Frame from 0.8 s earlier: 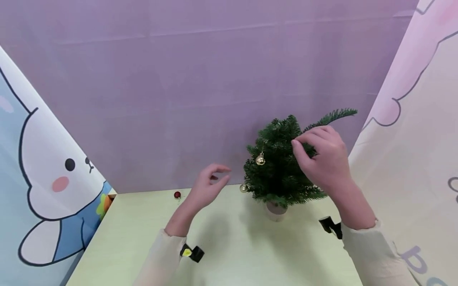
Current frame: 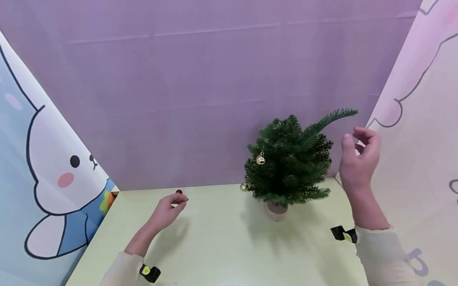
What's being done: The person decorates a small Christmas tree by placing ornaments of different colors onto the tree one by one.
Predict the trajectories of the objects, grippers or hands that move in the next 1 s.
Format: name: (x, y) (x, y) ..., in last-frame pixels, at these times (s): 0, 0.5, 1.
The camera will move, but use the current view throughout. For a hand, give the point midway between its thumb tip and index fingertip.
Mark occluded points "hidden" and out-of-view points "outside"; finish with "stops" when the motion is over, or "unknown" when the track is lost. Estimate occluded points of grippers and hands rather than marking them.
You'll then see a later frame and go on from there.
left hand: (185, 201) (169, 200) (167, 199)
right hand: (349, 132) (328, 136) (320, 142)

